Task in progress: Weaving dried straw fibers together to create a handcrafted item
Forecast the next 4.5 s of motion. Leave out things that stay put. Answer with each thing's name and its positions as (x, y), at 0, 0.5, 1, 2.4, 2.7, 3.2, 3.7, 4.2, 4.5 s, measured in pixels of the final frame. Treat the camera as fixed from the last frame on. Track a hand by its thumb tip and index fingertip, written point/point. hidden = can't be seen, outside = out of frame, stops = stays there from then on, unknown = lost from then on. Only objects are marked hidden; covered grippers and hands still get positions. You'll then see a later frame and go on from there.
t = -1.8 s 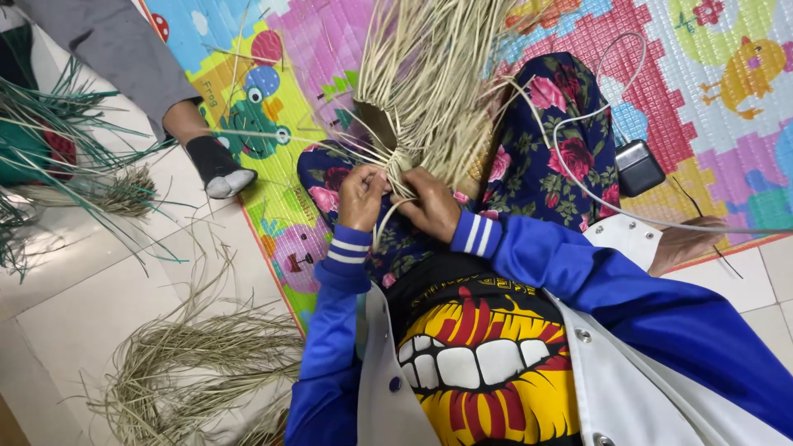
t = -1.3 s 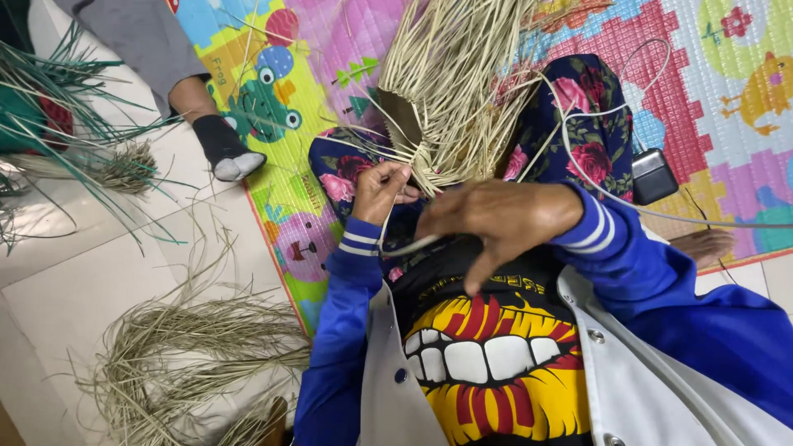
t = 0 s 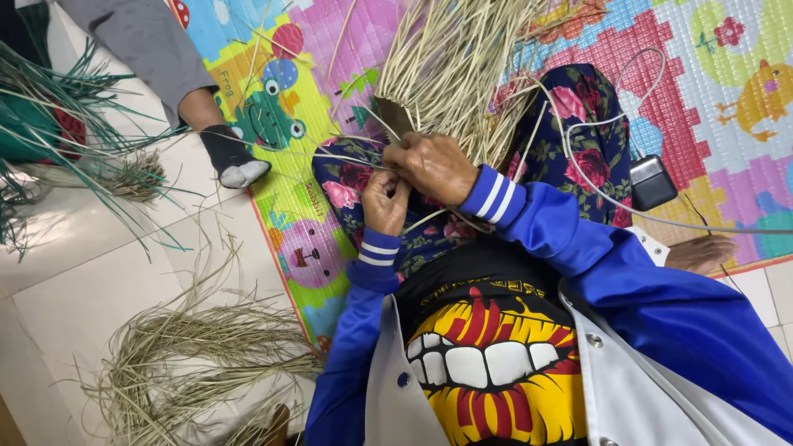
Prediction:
partly woven straw basket with long loose fibers: (409, 121) (403, 131) (416, 153) (420, 170) (421, 172) (422, 169) (431, 163) (409, 142) (411, 149)
left hand: (406, 180)/(408, 181) (408, 177)/(407, 173) (409, 184)/(409, 183) (418, 214)/(421, 213) (423, 220)/(422, 217) (429, 218)/(427, 215) (445, 216)/(439, 213) (410, 188)/(410, 183) (411, 184)/(412, 186)
right hand: (405, 174)/(396, 161) (415, 177)/(420, 175) (402, 143)/(407, 139) (433, 217)/(443, 222) (440, 227)/(449, 230) (438, 226)/(444, 226) (437, 210)/(446, 216) (414, 180)/(414, 172) (425, 195)/(429, 186)

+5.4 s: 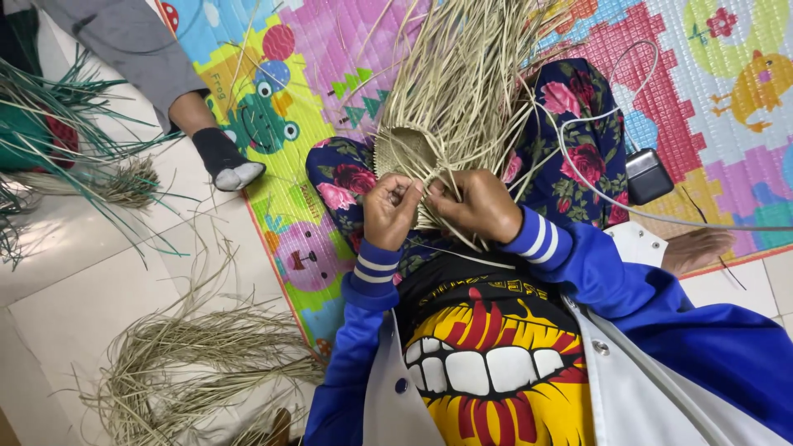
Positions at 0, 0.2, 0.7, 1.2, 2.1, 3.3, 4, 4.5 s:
partly woven straw basket with long loose fibers: (414, 151) (415, 150) (413, 147) (407, 158) (405, 159) (416, 167) (418, 164) (403, 169)
left hand: (421, 185)/(420, 191) (424, 185)/(422, 195) (419, 182)/(414, 179) (422, 180)/(417, 184) (412, 187)/(404, 198) (421, 189)/(417, 207) (425, 200)/(416, 202) (416, 201)/(416, 204)
right hand: (431, 201)/(438, 199) (424, 186)/(434, 188) (424, 178)/(427, 165) (430, 199)/(431, 189) (422, 199)/(431, 193) (446, 225)/(463, 231) (423, 183)/(425, 179) (407, 183)/(417, 168)

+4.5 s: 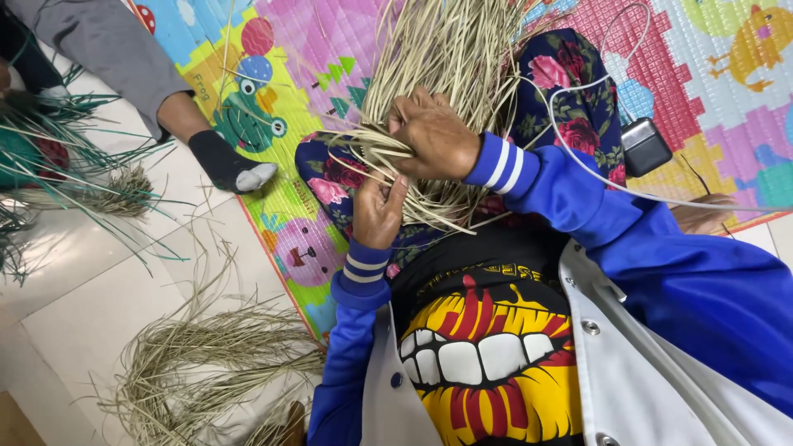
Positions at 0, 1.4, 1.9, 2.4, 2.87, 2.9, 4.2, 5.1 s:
left hand: (404, 180)/(406, 183) (410, 172)/(399, 166) (400, 162)/(398, 162) (393, 158)/(385, 161) (391, 152)/(377, 149) (392, 154)/(378, 149) (362, 187)/(368, 188) (370, 183)/(364, 180)
right hand: (397, 163)/(406, 146) (397, 146)/(413, 142) (411, 160)/(410, 149) (407, 163)/(418, 130) (378, 215)/(385, 159) (384, 211)/(392, 153) (391, 198)/(406, 196) (385, 199)/(408, 199)

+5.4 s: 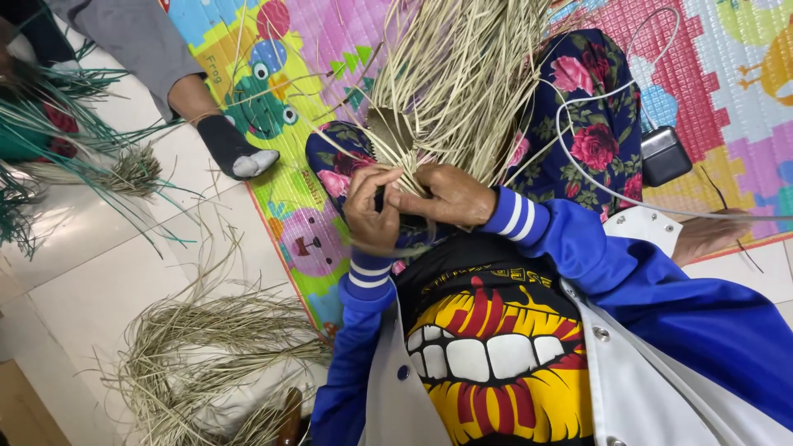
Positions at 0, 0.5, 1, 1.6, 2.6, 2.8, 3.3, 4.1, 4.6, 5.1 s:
partly woven straw basket with long loose fibers: (401, 142) (362, 161) (365, 175) (368, 182) (372, 181) (382, 171) (404, 145) (395, 143) (400, 142) (404, 133)
left hand: (397, 181)/(402, 169) (315, 180)/(296, 166) (326, 190)/(316, 172) (328, 193)/(323, 173) (339, 181)/(354, 173) (344, 180)/(362, 170) (405, 173)/(401, 166) (397, 161)/(399, 163) (405, 161)/(408, 164) (424, 145)/(418, 144)
right hand: (401, 204)/(426, 200) (439, 182)/(435, 177) (397, 310)/(368, 232) (454, 437)/(438, 445) (404, 209)/(396, 188) (427, 214)/(424, 204) (430, 199)/(428, 192) (428, 166)/(423, 155) (428, 164)/(434, 155) (406, 213)/(413, 212)

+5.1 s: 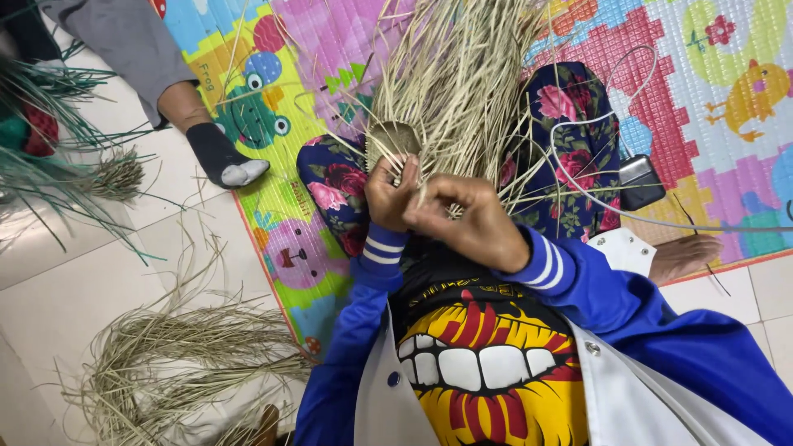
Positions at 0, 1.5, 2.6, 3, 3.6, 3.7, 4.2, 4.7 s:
partly woven straw basket with long loose fibers: (403, 144) (399, 158) (392, 166) (392, 162) (395, 161) (396, 162) (388, 169) (391, 172)
left hand: (418, 158)/(412, 157) (402, 188)/(405, 190) (376, 187)/(366, 190) (386, 187)/(378, 192) (403, 204)/(381, 208) (415, 228)/(397, 235) (380, 208)/(372, 196) (389, 212)/(382, 213)
right hand: (406, 219)/(412, 217) (425, 204)/(433, 201) (460, 204)/(458, 192) (432, 230)/(430, 177) (411, 206)/(428, 191) (408, 203)/(422, 187) (405, 213)/(414, 211) (405, 224)/(415, 225)

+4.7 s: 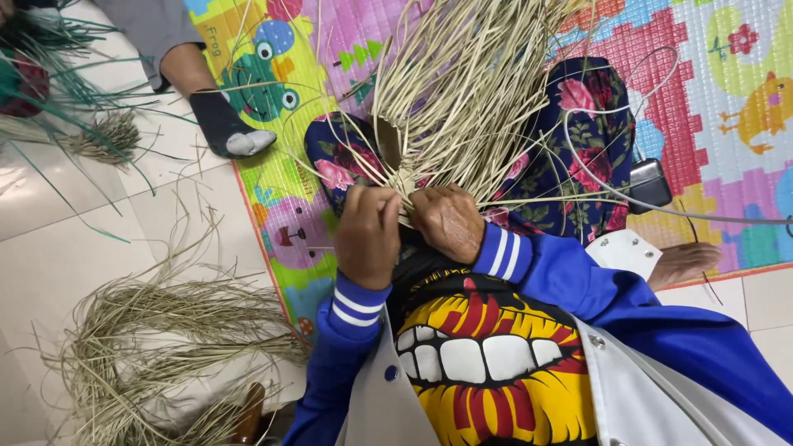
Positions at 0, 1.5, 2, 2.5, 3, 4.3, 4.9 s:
partly woven straw basket with long loose fibers: (404, 154) (413, 132) (411, 128) (413, 123) (413, 124) (418, 120) (420, 121)
left hand: (402, 195)/(394, 195) (390, 167)/(396, 173) (398, 163)/(394, 171) (403, 163)/(401, 165) (401, 162)/(404, 167) (418, 175)/(420, 166) (414, 167)/(418, 164)
right hand: (413, 210)/(423, 212) (418, 174)/(414, 180) (419, 170)/(426, 179) (436, 141)/(441, 136) (435, 154)/(439, 136) (421, 158)/(430, 155) (430, 183)/(434, 181)

